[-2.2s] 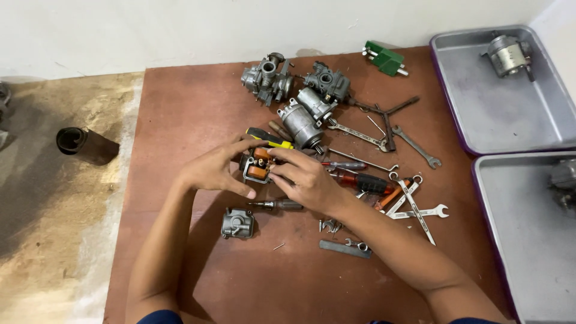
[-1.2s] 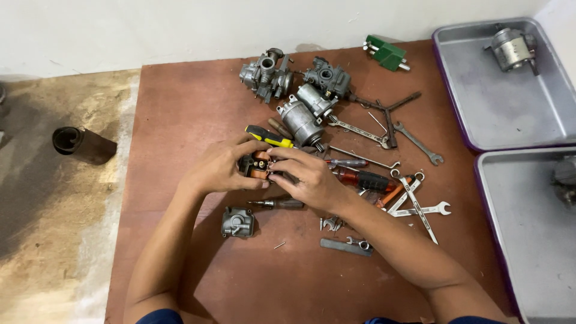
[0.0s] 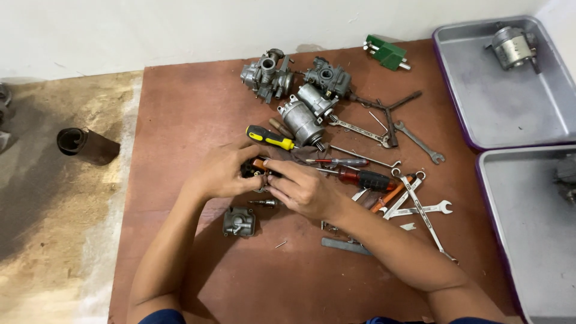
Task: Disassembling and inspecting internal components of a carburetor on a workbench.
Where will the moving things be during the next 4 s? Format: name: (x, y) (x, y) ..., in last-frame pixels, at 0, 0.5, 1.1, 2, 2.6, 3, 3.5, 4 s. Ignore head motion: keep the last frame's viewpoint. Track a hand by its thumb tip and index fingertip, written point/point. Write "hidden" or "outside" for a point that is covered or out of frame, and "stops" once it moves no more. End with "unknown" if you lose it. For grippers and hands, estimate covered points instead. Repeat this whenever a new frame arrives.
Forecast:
thin metal float pin: (281, 244) (281, 244) (281, 244) (279, 197) (278, 165) (276, 165) (273, 172) hidden
right hand: (269, 183)/(271, 181) (270, 185)/(269, 178) (269, 178)/(271, 171) (278, 244)/(278, 243) (286, 182)/(282, 168) (285, 181)/(279, 167) (281, 174)/(273, 172) (278, 177)/(269, 176)

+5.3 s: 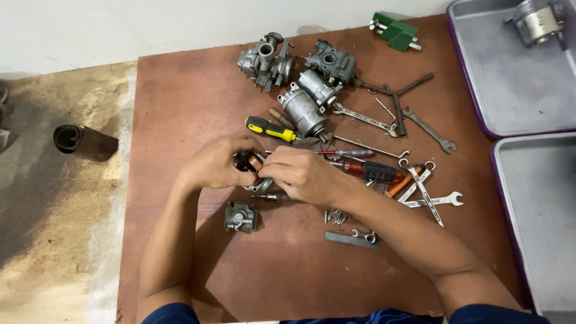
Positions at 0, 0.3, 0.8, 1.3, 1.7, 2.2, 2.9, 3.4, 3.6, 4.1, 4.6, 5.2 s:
left hand: (250, 178)/(260, 156) (252, 174)/(261, 154) (254, 171)/(263, 148) (256, 169)/(266, 146) (259, 172)/(269, 147) (258, 173)/(267, 149) (260, 172)/(266, 150) (261, 168)/(264, 147) (262, 166)/(264, 146) (262, 163)/(262, 145) stops
right hand: (271, 169)/(262, 176) (273, 161)/(258, 162) (273, 156)/(261, 154) (272, 163)/(268, 154) (268, 168)/(268, 153) (268, 168)/(267, 152) (268, 170)/(268, 154) (263, 178)/(265, 150) (266, 173)/(267, 146) (267, 170)/(270, 144) (266, 170)/(269, 151) (267, 165)/(267, 147)

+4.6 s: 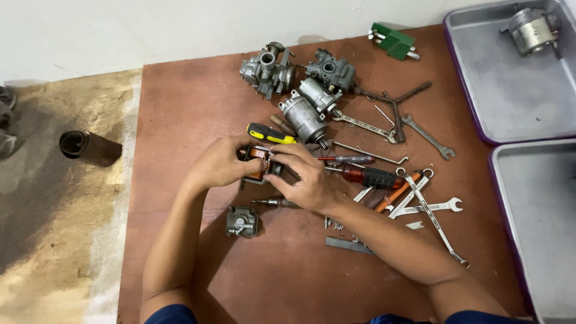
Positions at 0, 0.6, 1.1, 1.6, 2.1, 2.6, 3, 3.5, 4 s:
small red and clear screwdriver: (346, 159) (346, 159) (346, 159) (346, 159) (346, 159) (346, 159) (346, 159) (346, 159) (325, 159)
left hand: (261, 167)/(260, 150) (263, 164)/(258, 149) (244, 128)/(257, 144) (253, 186)/(256, 137) (250, 191)/(260, 135) (251, 197)/(261, 135) (244, 186)/(258, 145) (241, 188)/(254, 146) (241, 187)/(252, 146)
right hand: (265, 174)/(268, 156) (266, 169)/(267, 152) (272, 169)/(273, 152) (274, 169)/(275, 152) (275, 168)/(276, 144) (274, 172)/(274, 148) (284, 174)/(277, 148) (325, 162)/(321, 147) (332, 162)/(330, 152)

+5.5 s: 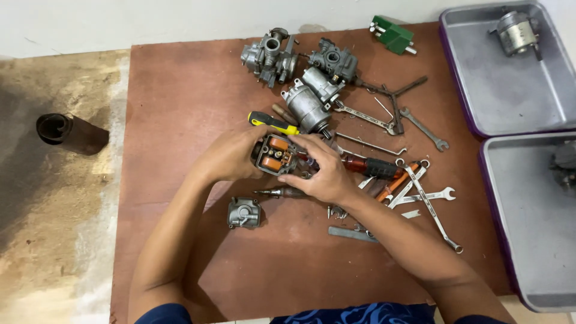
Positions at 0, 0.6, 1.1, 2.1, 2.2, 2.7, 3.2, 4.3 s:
carburetor body with orange floats: (274, 155) (272, 151) (274, 141) (274, 145) stops
small red and clear screwdriver: (303, 157) (306, 152) (303, 146) (313, 145) (314, 144) (320, 163) (316, 164) (331, 169)
left hand: (256, 175)/(273, 132) (257, 169)/(274, 117) (256, 163)/(263, 113) (258, 164)/(268, 123) stops
right hand: (280, 178)/(287, 136) (285, 175)/(289, 138) (281, 166)/(290, 131) (300, 157)/(299, 134) (306, 153)/(304, 132) (332, 175)/(332, 165) (329, 173)/(329, 169) (273, 221)/(278, 204)

